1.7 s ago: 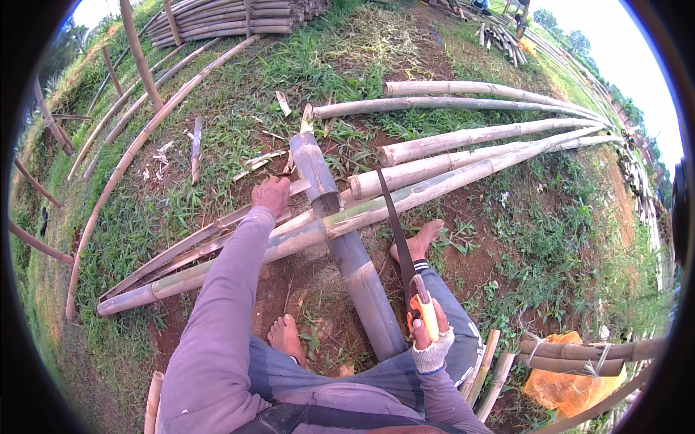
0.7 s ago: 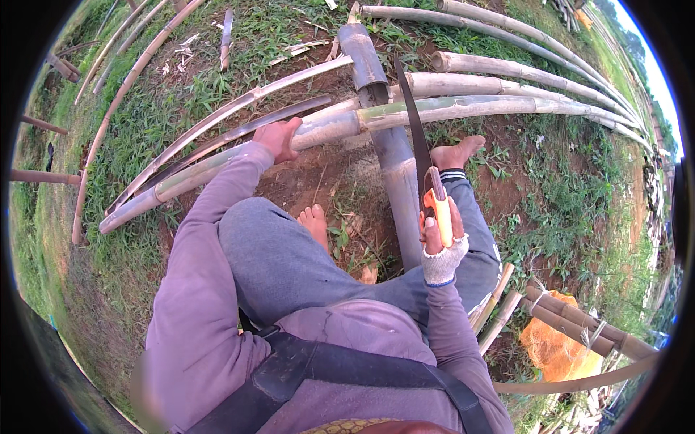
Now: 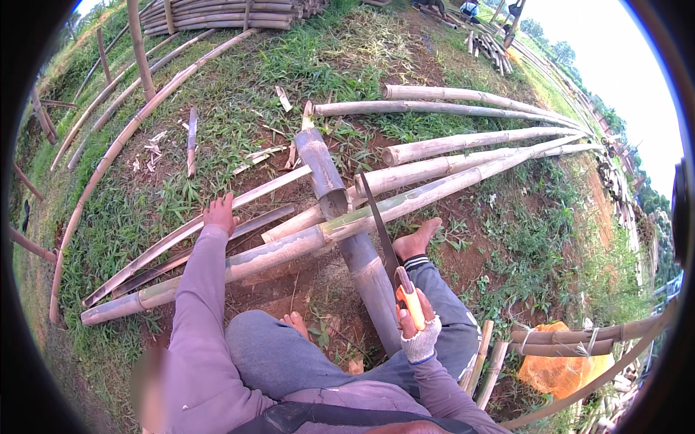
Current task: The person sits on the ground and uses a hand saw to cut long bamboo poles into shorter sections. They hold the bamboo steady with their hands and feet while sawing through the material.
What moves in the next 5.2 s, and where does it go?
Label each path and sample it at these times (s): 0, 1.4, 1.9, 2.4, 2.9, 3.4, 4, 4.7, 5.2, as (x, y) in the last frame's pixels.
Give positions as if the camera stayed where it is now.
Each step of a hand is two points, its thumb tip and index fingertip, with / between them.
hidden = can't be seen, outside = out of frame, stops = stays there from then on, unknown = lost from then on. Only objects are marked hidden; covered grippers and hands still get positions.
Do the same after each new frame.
hand saw with orange handle: (395, 264) (361, 271) (354, 276) (348, 273) (364, 305) (373, 312) (364, 287) (337, 247) (343, 252)
long greenish bamboo pole: (350, 224) (330, 235) (328, 237) (325, 238) (322, 239) (329, 237) (329, 237) (324, 234) (332, 234)
long pale split bamboo strip: (190, 228) (178, 247) stops
left hand: (236, 217)/(230, 195) (258, 277)/(253, 249) (261, 275)/(254, 249) (261, 274)/(252, 252) (261, 276)/(251, 254) (258, 278)/(251, 252) (254, 278)/(245, 253) (261, 274)/(253, 251) (261, 273)/(252, 251)
right hand: (404, 311)/(417, 289) (382, 313)/(387, 291) (371, 315)/(379, 295) (370, 306)/(377, 286) (388, 345)/(393, 323) (389, 349)/(396, 327) (377, 319)/(382, 302) (348, 272)/(360, 259) (348, 283)/(358, 267)

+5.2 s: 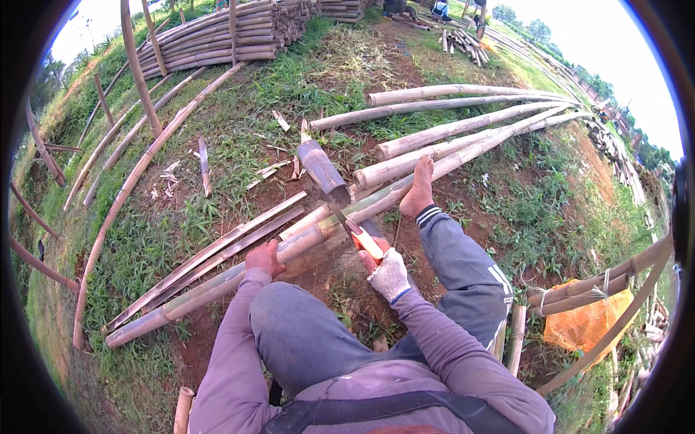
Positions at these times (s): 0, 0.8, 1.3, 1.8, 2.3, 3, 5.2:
hand saw with orange handle: (353, 228) (355, 235) (351, 235) (353, 233) (354, 232) (371, 254) (380, 259)
left hand: (285, 268)/(274, 249) (282, 234)/(275, 212) (288, 263)/(289, 234) (283, 262)/(286, 234) (281, 261)/(278, 226) (287, 270)/(279, 249) (297, 271)/(290, 250)
right hand: (361, 253)/(368, 240) (357, 260)/(366, 246) (354, 261)/(363, 246) (357, 260)/(368, 244) (362, 259)/(370, 244) (391, 287)/(398, 265) (398, 295)/(407, 271)

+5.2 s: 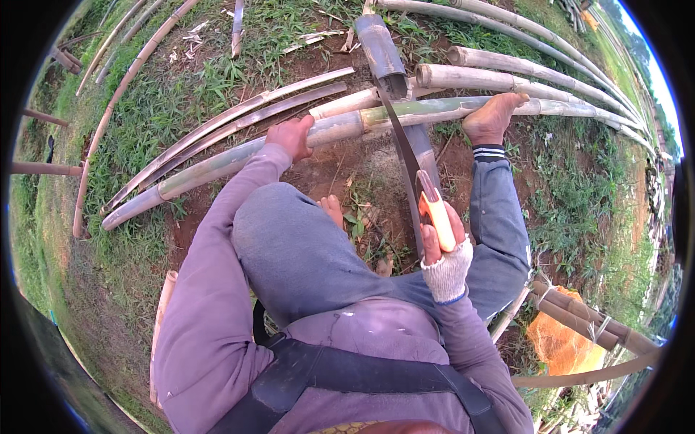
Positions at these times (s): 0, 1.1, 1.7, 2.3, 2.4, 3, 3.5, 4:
hand saw with orange handle: (418, 174) (397, 134) stops
long greenish bamboo pole: (388, 116) (378, 108) stops
left hand: (309, 157)/(306, 130) (301, 152)/(294, 126) stops
right hand: (426, 225)/(445, 200) (397, 170)/(415, 151) (395, 171)/(412, 151) stops

